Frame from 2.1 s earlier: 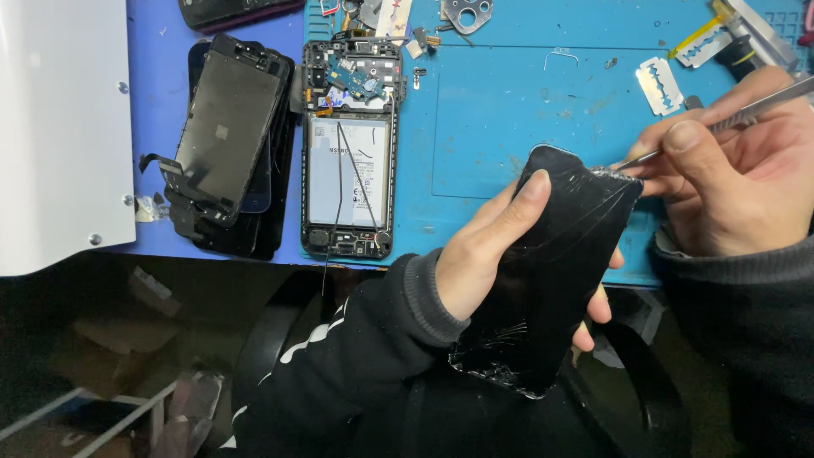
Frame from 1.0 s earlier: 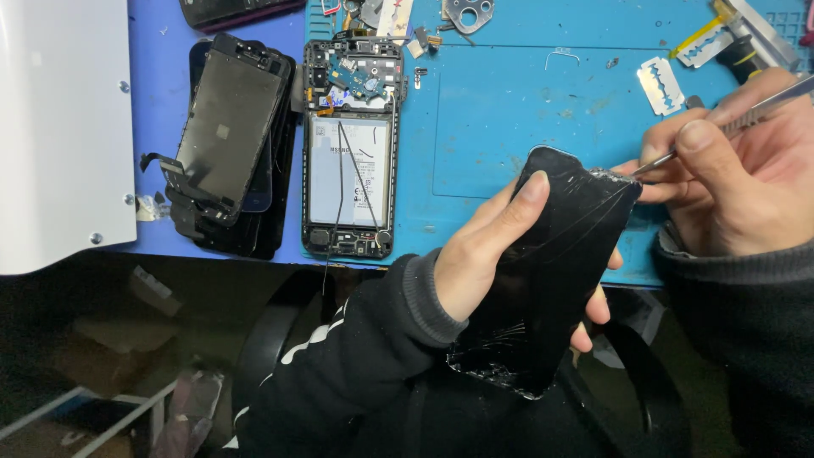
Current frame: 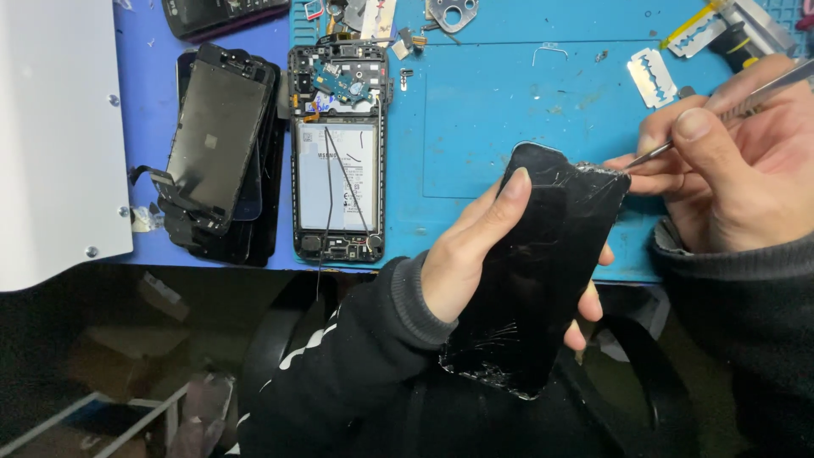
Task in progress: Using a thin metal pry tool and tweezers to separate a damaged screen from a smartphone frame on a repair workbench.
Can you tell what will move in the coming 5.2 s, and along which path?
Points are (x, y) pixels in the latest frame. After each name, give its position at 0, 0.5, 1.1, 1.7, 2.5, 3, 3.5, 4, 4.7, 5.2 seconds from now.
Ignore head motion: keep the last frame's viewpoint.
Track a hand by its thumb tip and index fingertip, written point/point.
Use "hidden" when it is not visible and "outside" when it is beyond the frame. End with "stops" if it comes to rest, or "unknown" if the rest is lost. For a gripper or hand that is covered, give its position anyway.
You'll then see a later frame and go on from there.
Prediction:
cracked black phone screen: (537, 272) (538, 273) (533, 268) (535, 269) (533, 271) (533, 273) (536, 271) (531, 279) (524, 262) (529, 268)
left hand: (512, 164)/(601, 206) (512, 161)/(601, 180) (510, 162)/(589, 206) (515, 163)/(592, 206) (513, 164)/(595, 189) (514, 167)/(591, 205) (526, 177)/(584, 201) (527, 175)/(586, 213) (509, 161)/(578, 198) (509, 162)/(583, 201)
right hand: (696, 105)/(719, 107) (678, 116)/(699, 115) (709, 98)/(723, 96) (700, 105)/(726, 101) (678, 107)/(695, 114) (684, 110)/(712, 111) (681, 112)/(699, 125) (677, 125)/(704, 119) (704, 103)/(702, 118) (687, 119)/(693, 126)

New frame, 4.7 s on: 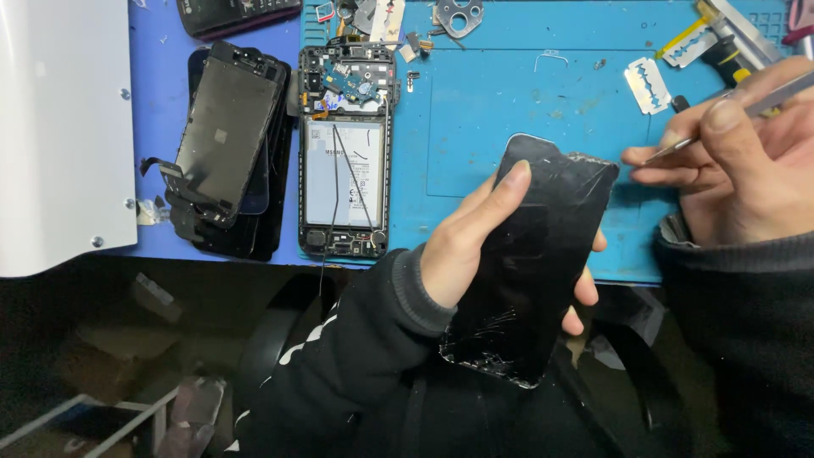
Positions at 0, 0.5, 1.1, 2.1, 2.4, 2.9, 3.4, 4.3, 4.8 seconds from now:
cracked black phone screen: (530, 262) (536, 268) (538, 273) (538, 273) (539, 277) (534, 285) (533, 280) (544, 261) (548, 262)
thin metal tweezers: (744, 113) (736, 127) (707, 149) (737, 130) (753, 129) (662, 133) (663, 122) (751, 128) (717, 116)
left hand: (518, 162)/(585, 200) (519, 162)/(590, 203) (530, 172)/(590, 214) (533, 175)/(584, 218) (535, 180)/(590, 216) (534, 190)/(587, 218) (526, 180)/(589, 219) (536, 164)/(598, 208) (542, 167)/(590, 216)
right hand: (710, 109)/(708, 124) (693, 125)/(699, 131) (677, 129)/(704, 127) (718, 116)/(727, 115) (766, 116)/(728, 120) (609, 180)/(610, 173) (614, 150)/(644, 153) (810, 94)/(758, 95) (671, 120)/(703, 116)

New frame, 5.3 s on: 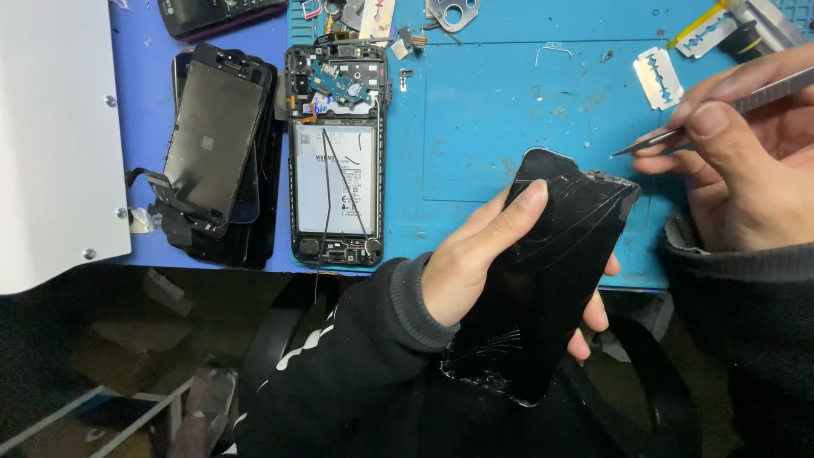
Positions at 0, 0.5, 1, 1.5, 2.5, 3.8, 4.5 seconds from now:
cracked black phone screen: (541, 277) (541, 280) (542, 288) (543, 285) (539, 297) (545, 286) (545, 285)
thin metal tweezers: (726, 112) (698, 219) (813, 209) outside (770, 90) (707, 121) (702, 130)
left hand: (534, 179)/(587, 222) (546, 192)/(595, 217) (554, 186)/(601, 227) (541, 178)/(594, 227) (507, 180)/(604, 275) (513, 176)/(607, 268) (512, 176)/(601, 264)
right hand: (703, 109)/(718, 113) (657, 188)/(644, 166) (685, 186)/(703, 155) (736, 123)/(759, 107) (680, 126)/(681, 110) (680, 111)/(696, 108) (680, 121)/(681, 104)

